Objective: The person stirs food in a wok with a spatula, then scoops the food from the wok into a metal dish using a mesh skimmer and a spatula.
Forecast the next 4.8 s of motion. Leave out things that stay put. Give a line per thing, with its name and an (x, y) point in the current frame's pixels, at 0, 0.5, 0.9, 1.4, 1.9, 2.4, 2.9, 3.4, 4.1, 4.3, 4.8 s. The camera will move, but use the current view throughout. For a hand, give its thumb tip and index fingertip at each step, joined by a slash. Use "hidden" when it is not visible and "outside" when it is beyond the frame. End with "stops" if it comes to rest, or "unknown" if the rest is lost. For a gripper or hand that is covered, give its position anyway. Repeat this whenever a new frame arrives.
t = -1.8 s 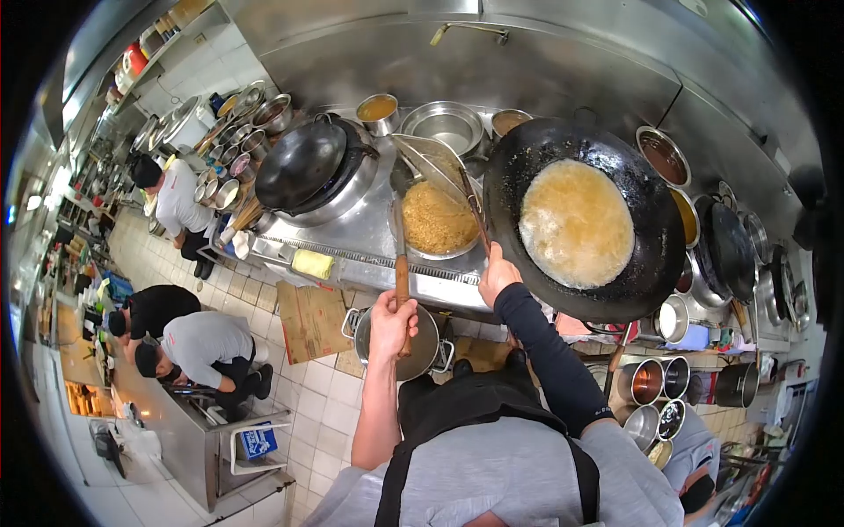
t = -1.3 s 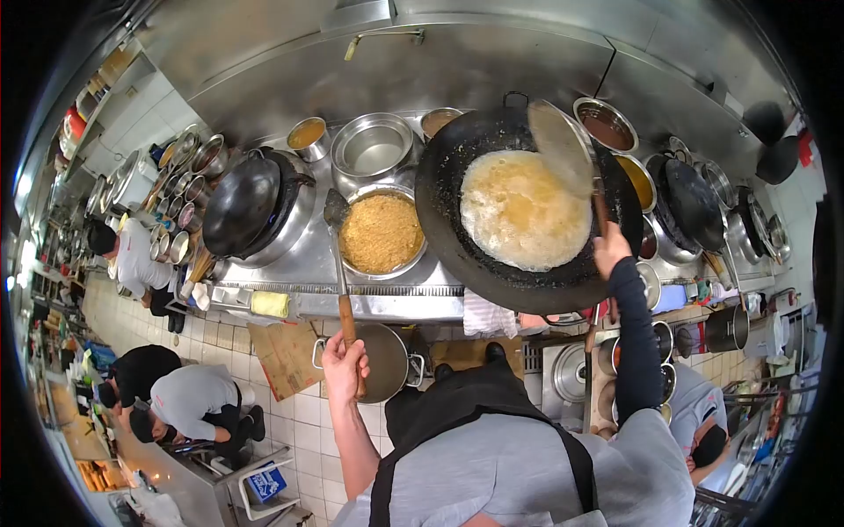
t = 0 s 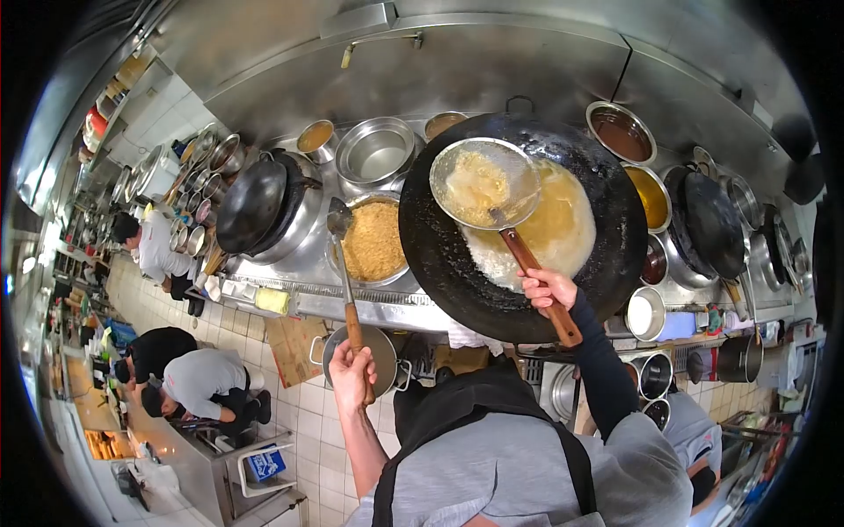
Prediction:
mesh skimmer with wooden handle: (485, 184) (596, 166) (552, 236) (488, 235) (502, 182) (535, 168) (520, 163) (540, 170) (532, 190) (507, 194) (488, 182)
right hand: (531, 270)/(523, 274) (655, 249)/(660, 242) (616, 311)/(612, 310) (551, 317)/(547, 317) (538, 281)/(534, 284) (541, 256)/(536, 260) (542, 261)/(537, 266) (575, 261)/(570, 264) (552, 271)/(554, 270) (529, 273)/(532, 275) (518, 257)/(514, 262)

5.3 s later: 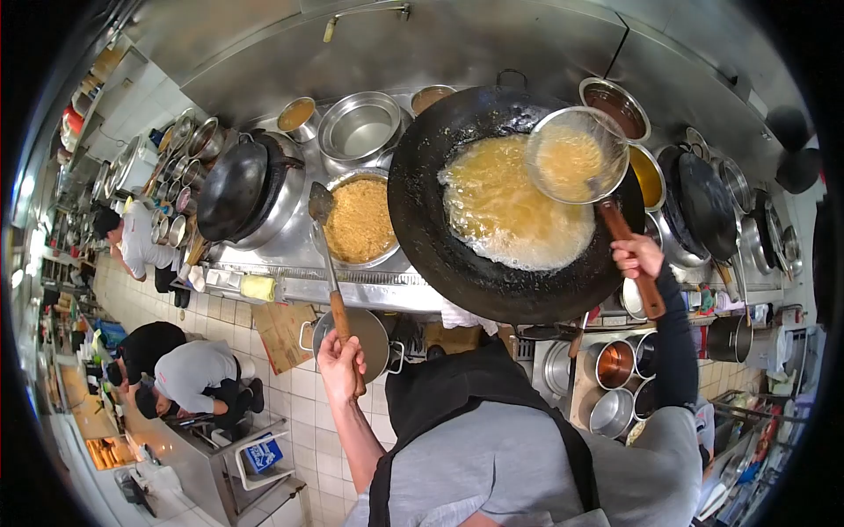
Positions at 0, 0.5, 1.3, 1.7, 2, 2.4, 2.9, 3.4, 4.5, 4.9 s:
mesh skimmer with wooden handle: (578, 155) (555, 211) (472, 182) (488, 150) (506, 157) (534, 148) (528, 145) (486, 159) (321, 196) (312, 204)
metal spatula with wooden handle: (332, 283) (336, 275) (331, 284) (331, 291) (336, 287) (340, 285) (335, 290) (326, 297) (303, 286) (298, 289)
left hand: (354, 339)/(346, 328) (357, 333)/(349, 323) (354, 342)/(345, 331) (358, 348)/(348, 338) (360, 343)/(351, 332) (363, 345)/(354, 334) (356, 350)/(349, 337) (343, 358)/(336, 342) (322, 332)/(317, 321) (319, 338)/(314, 325)
right hand: (618, 243)/(617, 245) (627, 284)/(626, 282) (527, 268)/(523, 272) (531, 242)/(527, 246) (537, 236)/(535, 244) (533, 233)/(532, 240) (526, 226)/(522, 230) (510, 257)/(506, 261) (385, 300)/(393, 269) (386, 304)/(392, 271)

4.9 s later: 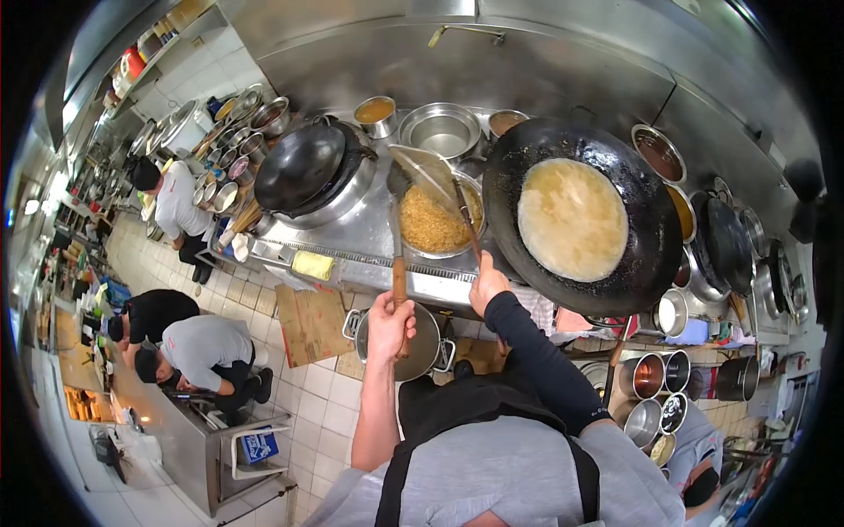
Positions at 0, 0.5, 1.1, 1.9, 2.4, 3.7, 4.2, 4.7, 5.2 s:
mesh skimmer with wooden handle: (426, 177) (588, 148) (611, 187) (574, 174) (652, 196) (591, 170) (530, 132) (428, 176) (426, 182)
metal spatula with wooden handle: (398, 253) (400, 255) (419, 246) (432, 249) (432, 246) (417, 259) (412, 257) (401, 259) (401, 269)
left hand: (412, 304)/(403, 293) (405, 312)/(397, 299) (419, 305)/(409, 295) (432, 310)/(422, 299) (431, 306)/(422, 296) (420, 318)/(411, 307) (418, 314)/(409, 301) (415, 312)/(406, 301) (413, 322)/(407, 312)
right hand: (480, 281)/(489, 252) (604, 261)/(607, 247) (620, 262)/(620, 256) (606, 255)/(596, 252) (677, 281)/(677, 273) (605, 267)/(598, 264) (553, 268)/(554, 254) (477, 275)/(482, 232) (473, 271)/(467, 229)

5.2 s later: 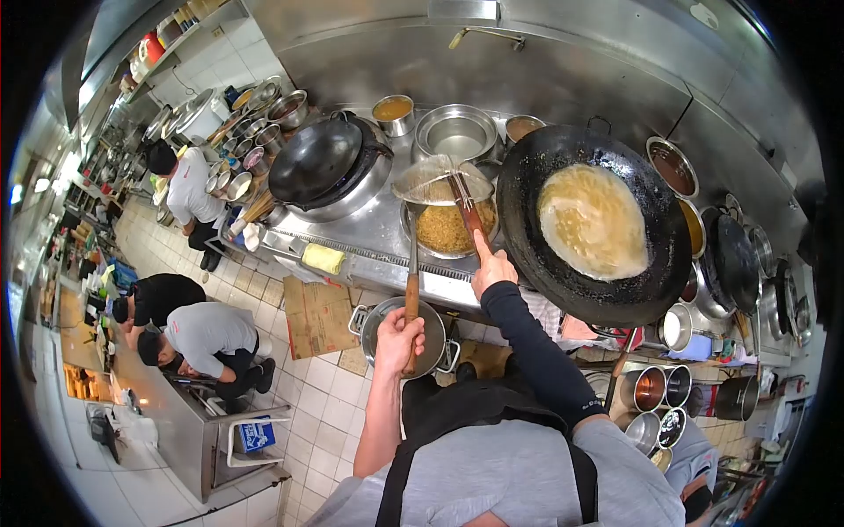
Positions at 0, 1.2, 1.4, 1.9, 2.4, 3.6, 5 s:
mesh skimmer with wooden handle: (442, 182) (457, 166) (455, 147) (431, 119) (476, 125) (450, 145) (315, 301)
metal spatula with wooden handle: (413, 267) (396, 269) (398, 265) (407, 262) (429, 244) (427, 260) (427, 260)
left hand: (421, 320)/(415, 311) (406, 325)/(399, 311) (407, 320)/(401, 308) (416, 319)/(406, 304) (423, 281)/(417, 283) (371, 325)/(369, 323) (362, 429)/(352, 426)
right hand: (483, 273)/(480, 231) (469, 259)/(475, 237) (480, 247)/(497, 212) (475, 226)/(494, 188) (508, 242)/(514, 221) (470, 224)/(472, 224) (441, 357)/(434, 352)

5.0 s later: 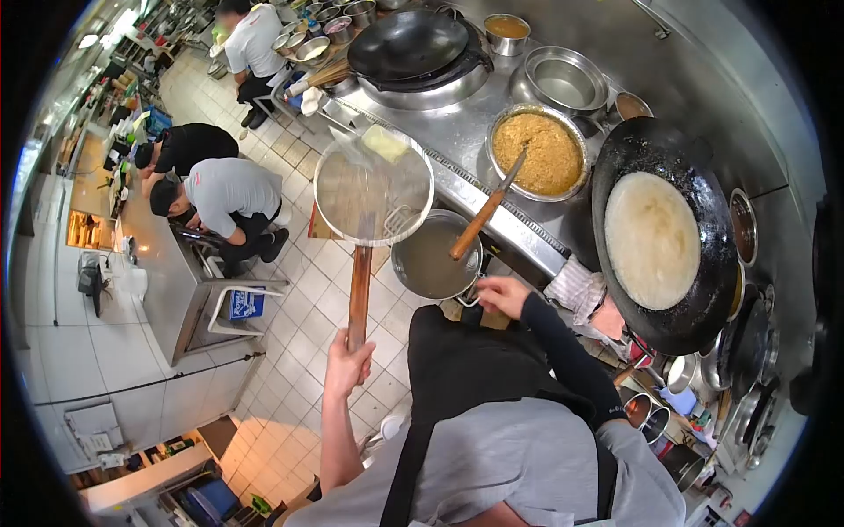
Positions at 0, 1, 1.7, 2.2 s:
mesh skimmer with wooden handle: (373, 186) (437, 251) (448, 258) (448, 258)
left hand: (373, 344)/(363, 337) (381, 346)/(369, 329) (587, 343)/(572, 346) (558, 359)/(551, 352)
right hand: (481, 294)/(474, 285) (565, 351)/(573, 343) (575, 341)/(570, 346) (562, 351)/(560, 362)

